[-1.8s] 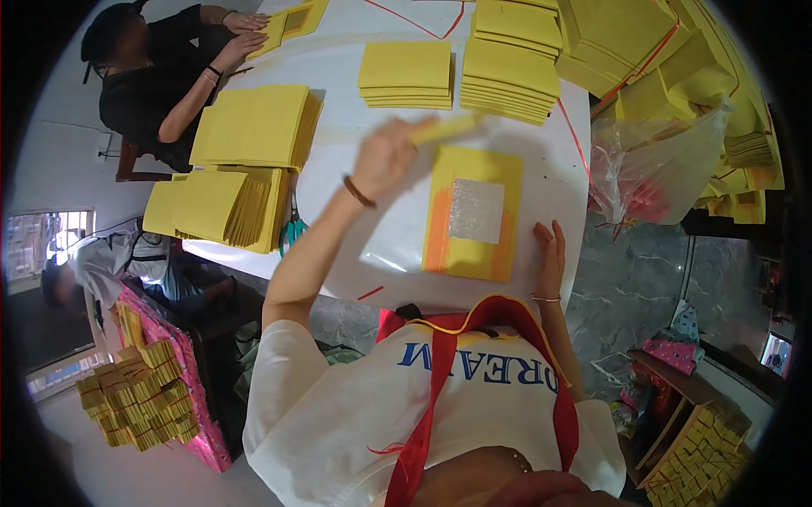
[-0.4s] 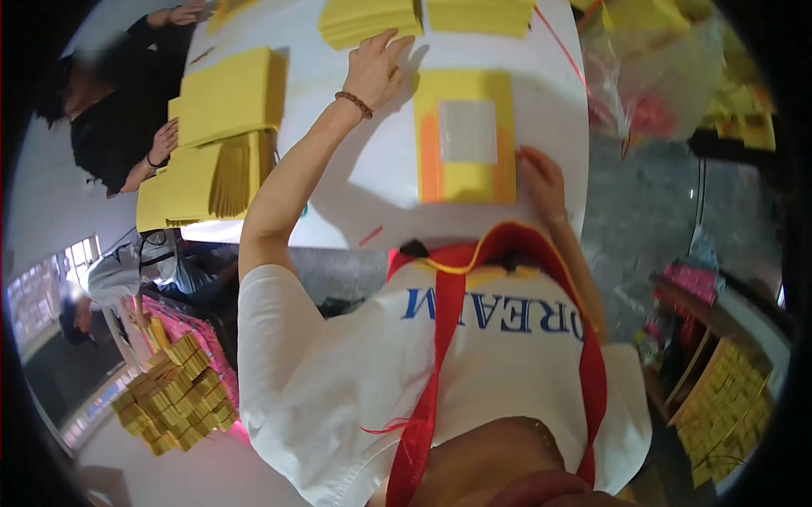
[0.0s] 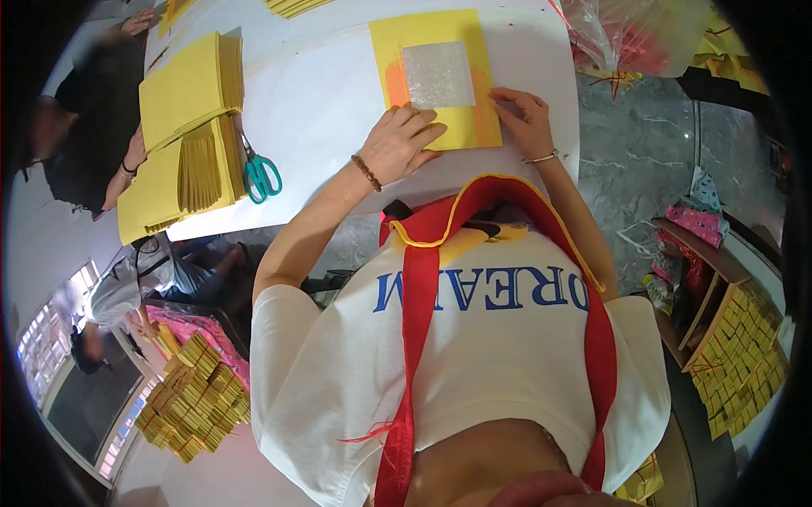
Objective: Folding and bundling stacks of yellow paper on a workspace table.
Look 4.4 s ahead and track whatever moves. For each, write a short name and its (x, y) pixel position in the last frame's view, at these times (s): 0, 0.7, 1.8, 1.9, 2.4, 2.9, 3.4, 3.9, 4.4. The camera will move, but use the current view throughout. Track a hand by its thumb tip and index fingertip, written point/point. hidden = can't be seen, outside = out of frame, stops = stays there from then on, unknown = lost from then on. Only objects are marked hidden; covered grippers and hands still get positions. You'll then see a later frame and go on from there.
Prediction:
yellow joss paper bundle: (435, 79) (436, 83) (434, 82) (433, 83) (436, 82) (437, 81) (443, 91) (446, 100) (440, 94)
left hand: (433, 151)/(441, 125) (425, 124)/(424, 122) (434, 145)/(458, 136) (436, 149)/(458, 138) (437, 150)/(451, 130) (430, 127)/(432, 108) (387, 114)/(404, 92) (398, 127)/(396, 124) (396, 113)/(383, 80)
right hand: (497, 107)/(493, 95) (497, 102)/(492, 92) (495, 114)/(492, 104) (495, 112)/(492, 103) (495, 109)/(492, 101) (488, 109)/(492, 94) (497, 101)/(499, 80) (488, 128)/(485, 112) (483, 110)/(488, 87)

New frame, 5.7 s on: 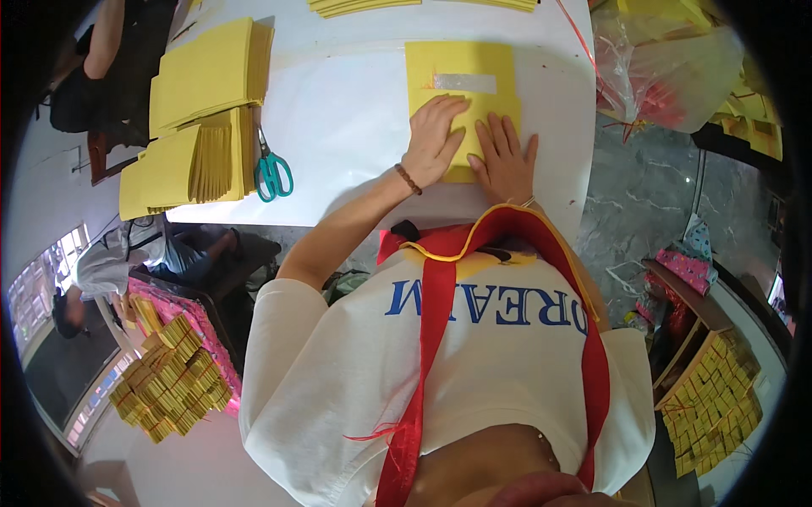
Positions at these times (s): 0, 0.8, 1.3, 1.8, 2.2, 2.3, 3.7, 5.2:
yellow joss paper bundle: (464, 125) outside outside outside hidden hidden hidden hidden
yellow joss paper bundle: hidden (465, 111) (465, 111) (465, 111) (465, 111) (463, 110) (462, 110) (465, 146)
left hand: (469, 139)/(469, 107) outside (358, 7)/outside outside (449, 185)/(464, 151) (449, 186)/(464, 152) (439, 120)/(441, 128) (410, 168)/(433, 154)
right hand: (473, 155)/(482, 124) (526, 143)/(529, 124) (524, 143)/(525, 128) (519, 146)/(521, 130) (515, 142)/(516, 126) (514, 143)/(515, 127) (510, 144)/(515, 121) (513, 177)/(511, 164)

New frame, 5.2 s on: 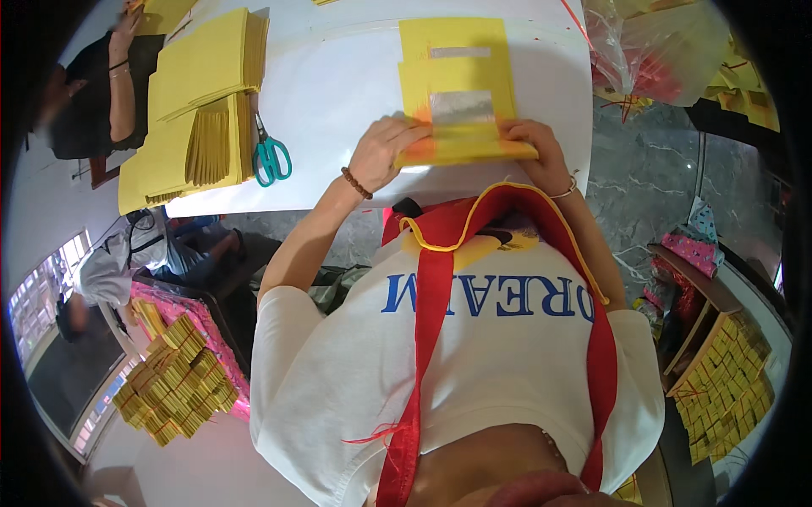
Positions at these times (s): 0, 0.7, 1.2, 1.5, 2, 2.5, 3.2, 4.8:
yellow joss paper bundle: (461, 117) (455, 96) (455, 96) (453, 95) (451, 90) (456, 84) outside hidden
left hand: (407, 142)/(429, 126) (419, 110)/(415, 105) (422, 101)/(403, 77) (477, 115)/(469, 81) (460, 122)/(462, 92) (435, 88)/(439, 75) outside (439, 115)/(436, 114)
right hand: (512, 145)/(509, 132) (494, 105)/(511, 75) (492, 101)/(510, 81) (491, 102)/(508, 81) (466, 148)/(479, 108) (549, 100)/(532, 88) (537, 105)/(520, 101) (516, 106)/(511, 97)

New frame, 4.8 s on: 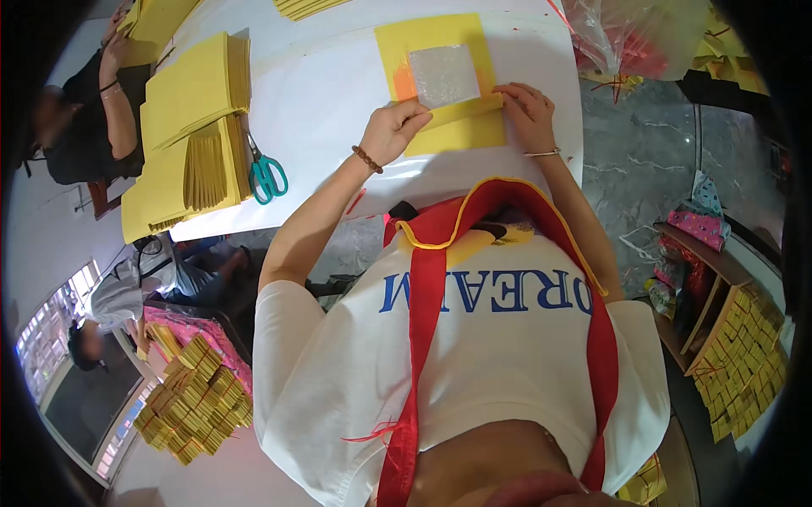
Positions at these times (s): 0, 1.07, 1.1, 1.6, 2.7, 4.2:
yellow joss paper bundle: (441, 76) (443, 82) (443, 82) (452, 90) (451, 102) (441, 87)
left hand: (426, 117)/(423, 117) (425, 130)/(423, 117) (424, 134)/(422, 111) (413, 105)/(408, 71) (413, 135)/(412, 128) (457, 97)/(442, 69)
right hand: (503, 99)/(497, 91) (495, 110)/(496, 92) (497, 110)/(496, 92) (490, 111)/(488, 82) (496, 125)/(494, 113) (479, 86)/(487, 71)

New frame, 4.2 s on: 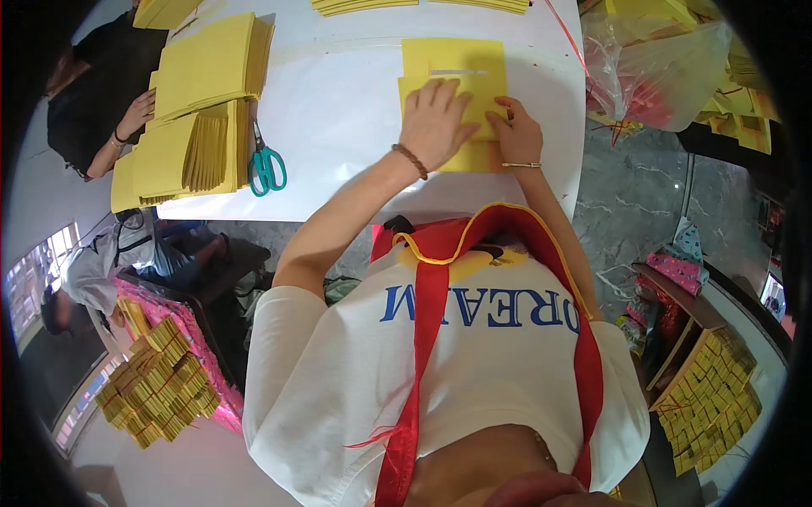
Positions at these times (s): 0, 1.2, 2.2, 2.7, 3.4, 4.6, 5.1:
yellow joss paper bundle: (453, 109) (451, 110) outside outside hidden hidden hidden
yellow joss paper bundle: hidden hidden (458, 103) (458, 103) (458, 103) (460, 105) (461, 122)
left hand: (468, 122)/(459, 93) (455, 148)/(467, 121) outside outside (388, 109)/(386, 73) (406, 132)/(435, 105) (410, 141)/(429, 131)
right hand: (490, 114)/(499, 101) (498, 141)/(498, 118) (533, 132)/(523, 120) (530, 131)/(523, 118) (522, 126)/(522, 108) (499, 129)/(500, 110) (524, 131)/(497, 129)

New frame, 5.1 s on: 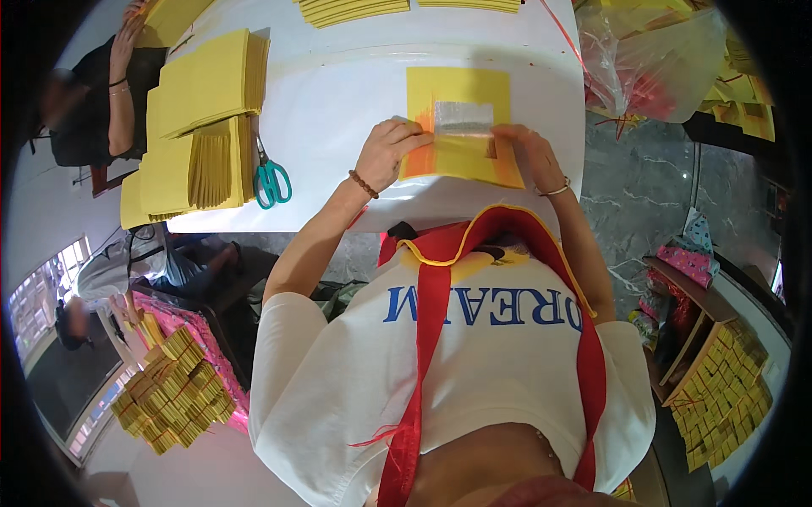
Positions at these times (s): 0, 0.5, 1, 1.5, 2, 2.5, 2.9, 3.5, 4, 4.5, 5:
yellow joss paper bundle: (461, 127) (464, 106) (460, 107) (459, 109) (458, 108) (458, 110) (457, 110) (459, 109) (459, 102) outside outside
left hand: (411, 147)/(429, 136) (430, 120)/(419, 121) (427, 120)/(410, 106) (423, 119)/(401, 87) (437, 120)/(426, 81) (479, 139)/(481, 107) (469, 137)/(469, 100) (464, 149)/(465, 108) (445, 128)/(460, 102) outside outside
right hand: (525, 132)/(498, 132) (498, 132)/(500, 122) (495, 128)/(500, 107) (489, 125)/(498, 105) (489, 125)/(498, 104) (490, 127)/(499, 106) (463, 165)/(480, 127) (500, 122)/(499, 104) (526, 95)/(513, 92) (537, 94)/(524, 92) (541, 97)/(531, 93)

